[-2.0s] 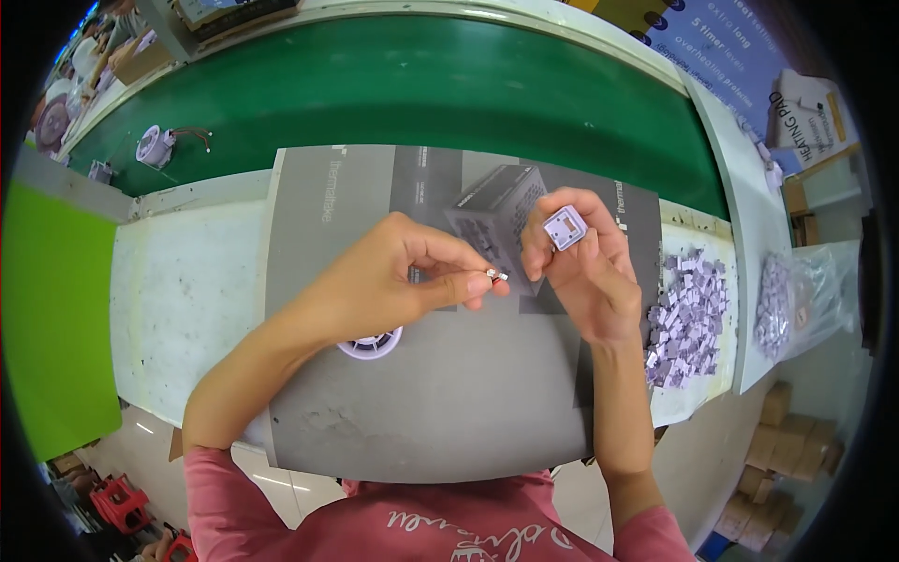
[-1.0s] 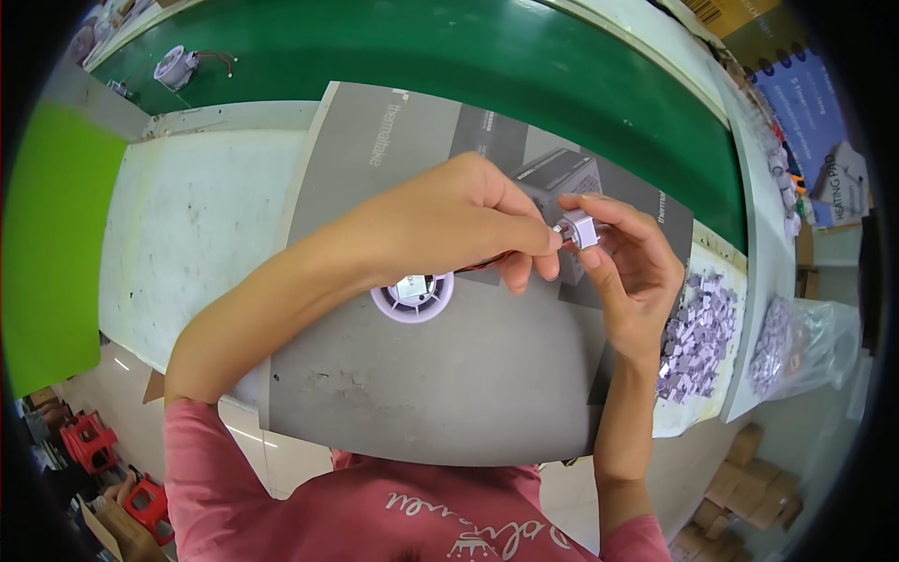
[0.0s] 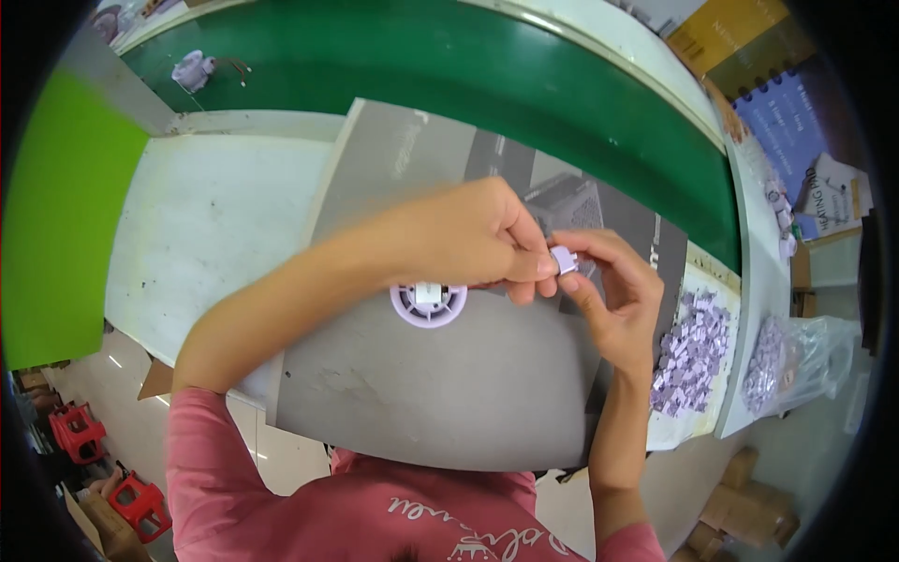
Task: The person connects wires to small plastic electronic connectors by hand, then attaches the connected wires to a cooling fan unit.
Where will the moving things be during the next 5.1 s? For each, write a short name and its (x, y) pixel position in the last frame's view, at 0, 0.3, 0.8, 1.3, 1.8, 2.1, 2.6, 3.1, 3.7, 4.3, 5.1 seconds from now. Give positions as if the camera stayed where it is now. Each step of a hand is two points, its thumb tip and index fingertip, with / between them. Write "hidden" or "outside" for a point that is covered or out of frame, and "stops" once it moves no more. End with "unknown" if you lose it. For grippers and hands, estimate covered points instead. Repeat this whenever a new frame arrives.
round lilac fan unit with wires: (428, 301) (428, 301) (428, 301) (460, 298) (487, 295) (494, 278) (478, 280) (472, 292) (494, 298) (496, 298) (495, 288)
small lilac plastic connector: (562, 260) (559, 269) (539, 270) (503, 275) (501, 262) (517, 246) (534, 233) (537, 246) (533, 257) stops
left hand: (548, 276)/(544, 289) (550, 278)/(536, 229) (504, 270)/(499, 259) (470, 290)/(471, 244) (472, 277)/(489, 220) (496, 275)/(501, 202) (511, 265)/(509, 196) (523, 280)/(516, 212) (526, 309)/(512, 224) stops
right hand: (559, 280)/(565, 238) (556, 286)/(557, 247) (542, 284)/(543, 253) (510, 287)/(503, 261) (496, 267)/(497, 229) (510, 252)/(514, 211) (527, 239)/(528, 211) (539, 249)/(540, 219) (530, 267)/(537, 240) stops

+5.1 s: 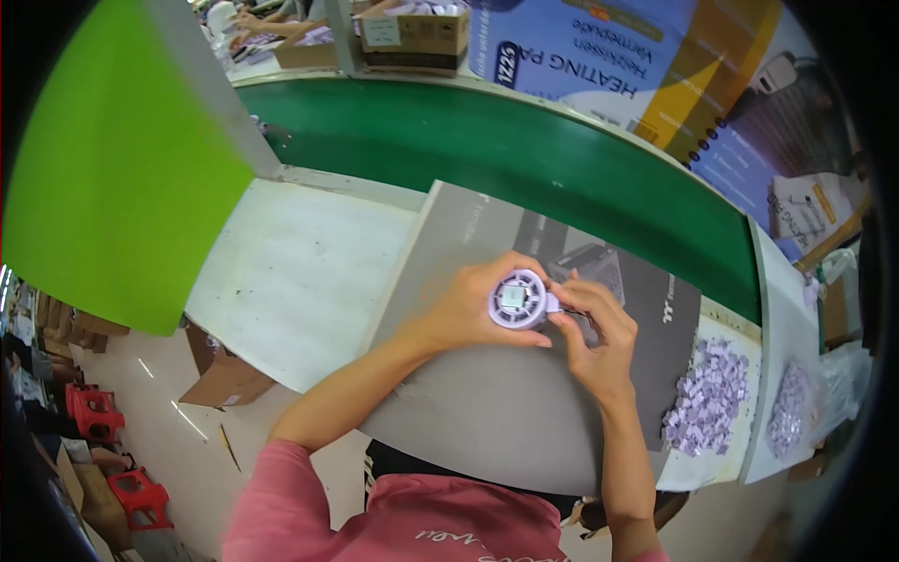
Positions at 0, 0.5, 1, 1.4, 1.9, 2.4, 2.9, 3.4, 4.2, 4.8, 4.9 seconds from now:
round lilac fan unit with wires: (517, 299) (517, 305) (517, 303) (450, 157) (373, 127) (344, 124) stops
small lilac plastic connector: (552, 302) (550, 310) (542, 306) (463, 169) (380, 141) (364, 136) (348, 132) stops
left hand: (543, 345)/(541, 279) (539, 347)/(537, 284) (533, 338)/(533, 280) (458, 192)/(448, 141) (378, 151)/(382, 116) (490, 123)/(476, 109) (509, 150)/(507, 166) (514, 156)/(510, 170) (532, 160)/(522, 172) (539, 162)/(530, 176) (539, 162)/(531, 176)
right hand: (553, 315)/(558, 292) (547, 323)/(552, 290) (541, 321)/(547, 283) (551, 305)/(569, 262) (540, 303)/(552, 267) (534, 305)/(542, 264) (459, 412)/(442, 386) (454, 477)/(425, 458) (418, 489)/(420, 447) (401, 534)/(399, 500) (401, 515)/(404, 482)

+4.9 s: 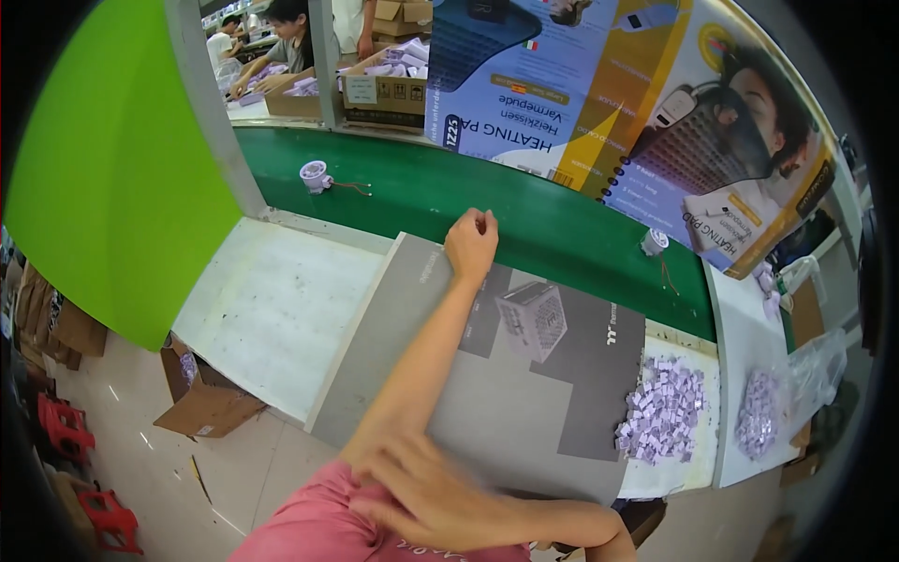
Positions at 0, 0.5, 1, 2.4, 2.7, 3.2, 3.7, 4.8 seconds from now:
round lilac fan unit with wires: (655, 242) (655, 242) (655, 242) (655, 242) (655, 242) (604, 254) hidden (450, 339)
small lilac plastic connector: hidden hidden hidden hidden hidden hidden (597, 422) (548, 312)
left hand: (490, 212)/(483, 225) (492, 212)/(484, 224) (493, 213)/(486, 225) (546, 230)/(550, 214) (604, 228)/(617, 203) (591, 282)/(594, 241) (453, 355)/(465, 325) (521, 317)/(513, 326)
right hand: (362, 502)/(365, 472) (380, 459)/(390, 433) (370, 492)/(380, 463) (601, 429)/(615, 403) (606, 447)/(617, 421) (606, 436)/(612, 413) (580, 437)/(605, 401) (544, 321)/(547, 296)

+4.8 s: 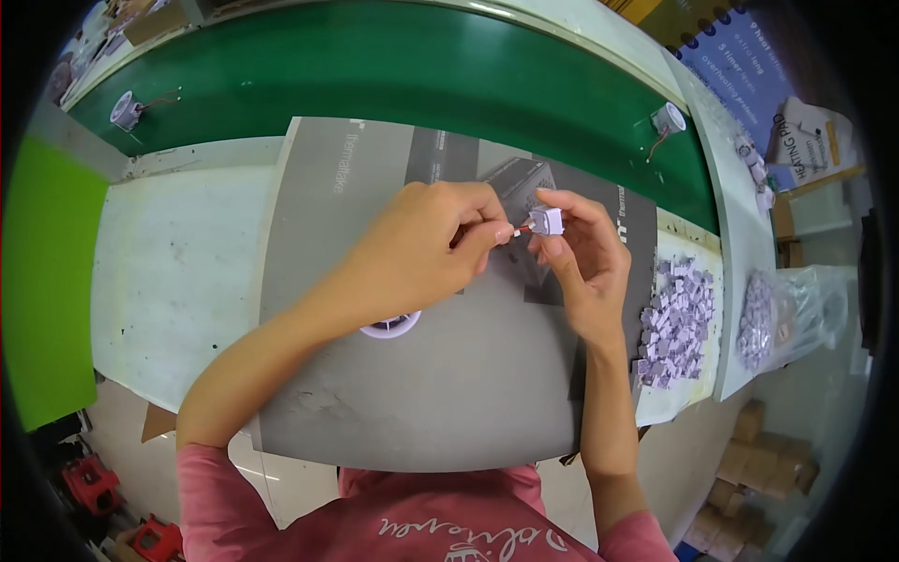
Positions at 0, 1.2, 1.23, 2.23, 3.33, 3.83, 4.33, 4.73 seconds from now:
round lilac fan unit with wires: (389, 323) (389, 323) (389, 323) (455, 292) (505, 269) (530, 268) (539, 273) (528, 264)
small lilac plastic connector: (546, 221) (512, 251) (514, 254) (471, 277) (535, 244) (555, 252) (556, 261) (551, 243)
left hand: (504, 233)/(491, 248) (510, 258)/(492, 228) (508, 259)/(489, 223) (409, 313)/(458, 255) (469, 312)/(504, 214) (477, 305)/(526, 209) (483, 303)/(534, 217) (487, 297)/(529, 214)
right hand: (541, 237)/(540, 193) (507, 268)/(506, 229) (506, 269)/(505, 231) (475, 294)/(471, 265) (526, 265)/(538, 234) (544, 270)/(555, 249) (554, 275)/(557, 259) (545, 262)/(550, 248)

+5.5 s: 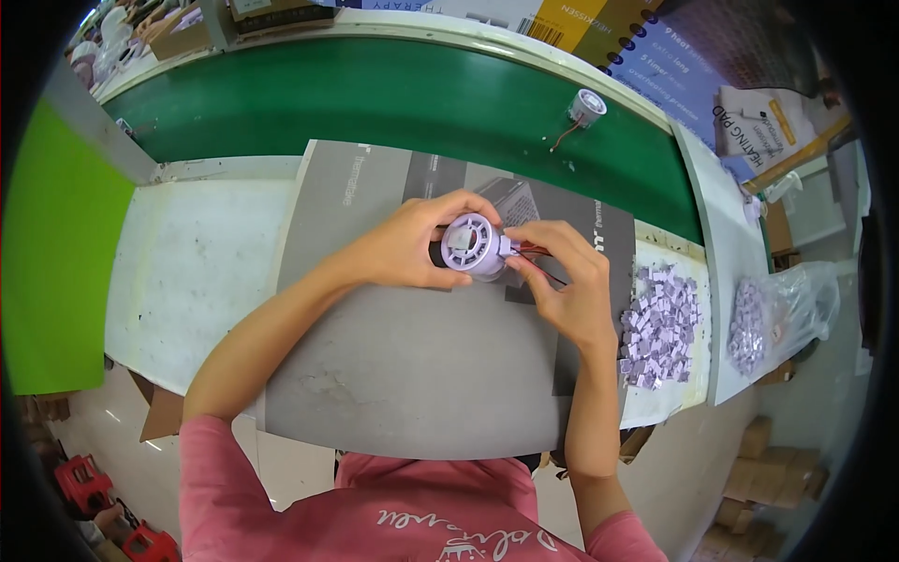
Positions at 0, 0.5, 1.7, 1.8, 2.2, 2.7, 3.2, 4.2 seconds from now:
round lilac fan unit with wires: (472, 244) (467, 247) (482, 287) (487, 290) (492, 290) (494, 282) (489, 276) (475, 285)
small lilac plastic connector: (504, 246) (503, 246) hidden hidden hidden (521, 298) (520, 301) (518, 308)
left hand: (465, 284)/(494, 225) (496, 284)/(506, 228) (498, 325)/(510, 263) (505, 328)/(514, 265) (511, 322)/(513, 269) (509, 326)/(514, 267) (517, 327)/(514, 263) (492, 327)/(509, 268)
right hand: (513, 261)/(514, 230) (511, 260)/(508, 227) (486, 214)/(476, 229) (486, 217)/(472, 231) (497, 211)/(480, 222) (554, 187)/(505, 197) (531, 184)/(506, 196) (510, 185)/(478, 210)

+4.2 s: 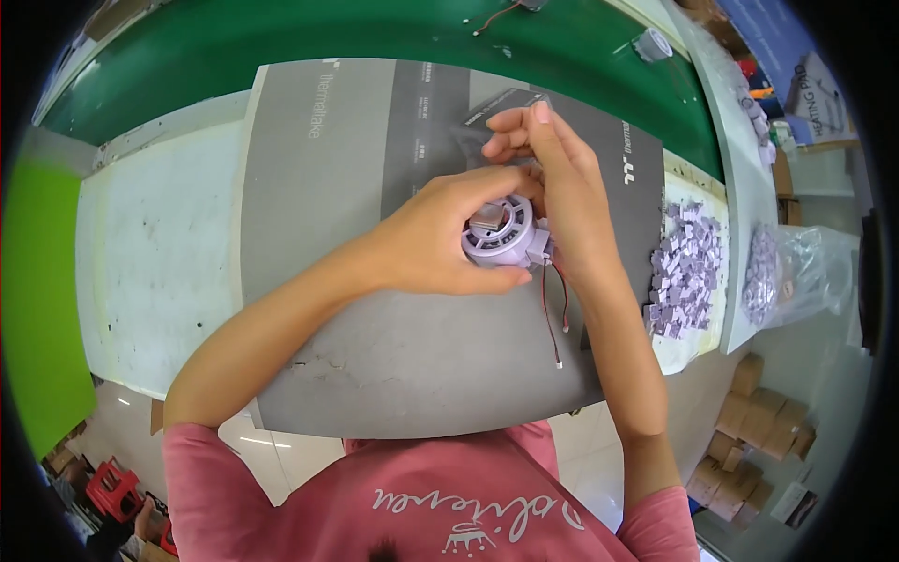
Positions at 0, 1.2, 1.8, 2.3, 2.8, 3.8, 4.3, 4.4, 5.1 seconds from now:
round lilac fan unit with wires: (499, 230) (210, 22) (154, 52) stops
small lilac plastic connector: (539, 246) hidden hidden (174, 30) stops
round lilac fan unit with wires: (531, 3) (531, 3) (472, 93) (387, 253) stops
small lilac plastic connector: hidden hidden (700, 245) (693, 215) (597, 132) (548, 163) (536, 178) (540, 176) (536, 165)
left hand: (518, 279)/(537, 204) (224, 26)/(204, 7) outside (366, 266)/(345, 196) (503, 221)/(508, 222) (533, 168)/(525, 184) (520, 173)/(508, 204) (521, 172)/(506, 202) (505, 189)/(496, 168)
right hand: (540, 100)/(493, 130) (647, 292)/(662, 260) (702, 257)/(700, 226) (710, 235)/(690, 170) (606, 131)/(590, 97) (543, 185)/(543, 133) (533, 199)/(538, 158) (535, 197)/(541, 153) (532, 187)/(540, 137)

